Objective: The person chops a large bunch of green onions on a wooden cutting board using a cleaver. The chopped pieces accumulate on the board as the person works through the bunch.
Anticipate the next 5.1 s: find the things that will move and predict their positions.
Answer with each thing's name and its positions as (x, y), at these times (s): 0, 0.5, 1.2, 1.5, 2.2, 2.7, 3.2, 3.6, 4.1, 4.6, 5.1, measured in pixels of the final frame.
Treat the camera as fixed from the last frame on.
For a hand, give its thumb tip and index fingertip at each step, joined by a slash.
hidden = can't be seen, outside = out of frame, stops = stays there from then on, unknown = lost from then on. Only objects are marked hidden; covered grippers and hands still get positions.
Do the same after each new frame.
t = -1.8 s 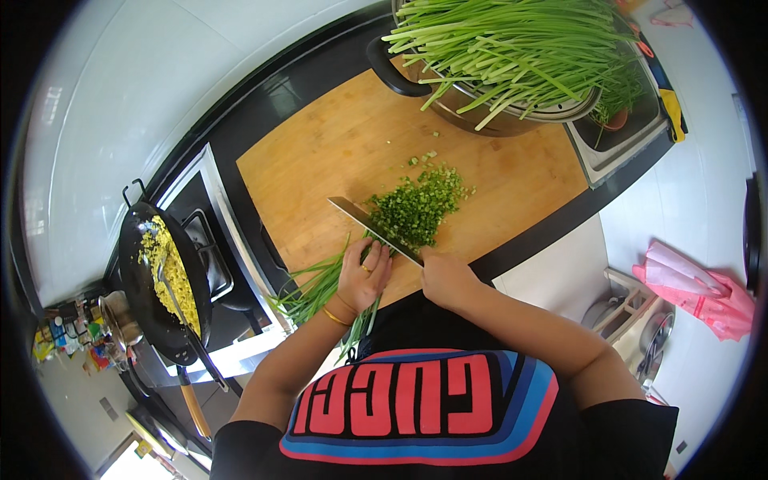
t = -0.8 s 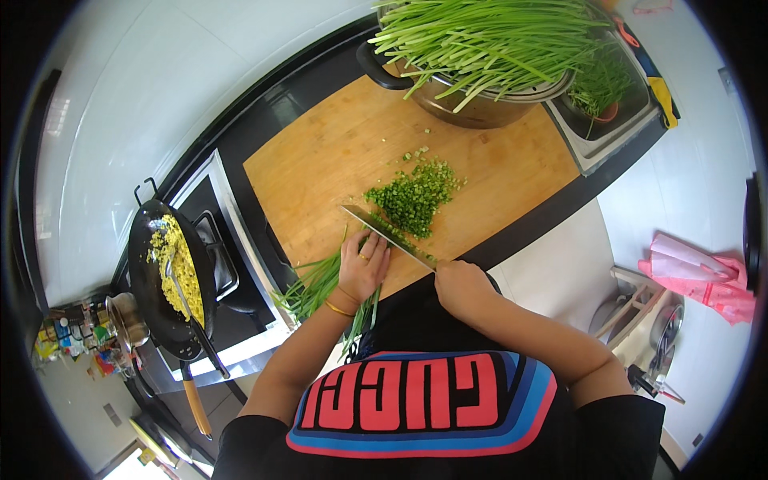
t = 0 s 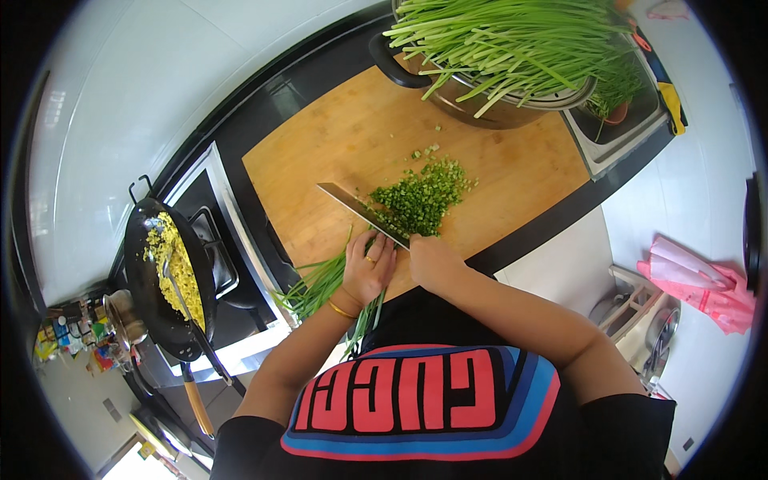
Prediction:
steel cleaver: (370, 217) (389, 232) (390, 239) (362, 219) (393, 215) (391, 216) (392, 218) (394, 236) (393, 243) (391, 244) (373, 222)
left hand: (391, 254)/(391, 239) (392, 251)/(390, 237) (389, 253)/(390, 242) (391, 255)/(391, 242) (393, 252)/(386, 231) (390, 263)/(372, 231) (387, 255)/(380, 232) (387, 256)/(376, 232) (383, 259)/(377, 236) (379, 259)/(378, 250) (381, 259)/(378, 247)
right hand: (416, 252)/(418, 250) (442, 271)/(445, 273) (442, 284)/(443, 286) (411, 258)/(414, 259) (433, 257)/(435, 257) (430, 258)/(433, 258) (432, 261)/(435, 261) (443, 278)/(448, 281) (445, 290)/(446, 290) (440, 287)/(447, 287) (414, 256)/(419, 257)

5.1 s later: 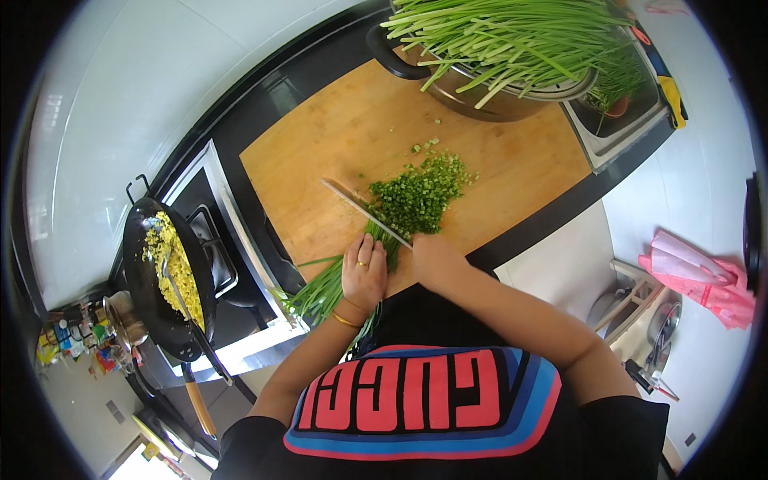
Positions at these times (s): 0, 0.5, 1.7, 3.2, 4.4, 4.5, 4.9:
steel cleaver: (373, 217) (380, 200) (381, 228) (390, 236) (388, 208) (389, 212) (394, 233)
right hand: (416, 251)/(420, 252) (415, 244)/(422, 243) (433, 270)/(433, 270) (441, 277)/(446, 278) (430, 250)/(440, 252) (434, 255)/(443, 256) (443, 274)/(448, 275)

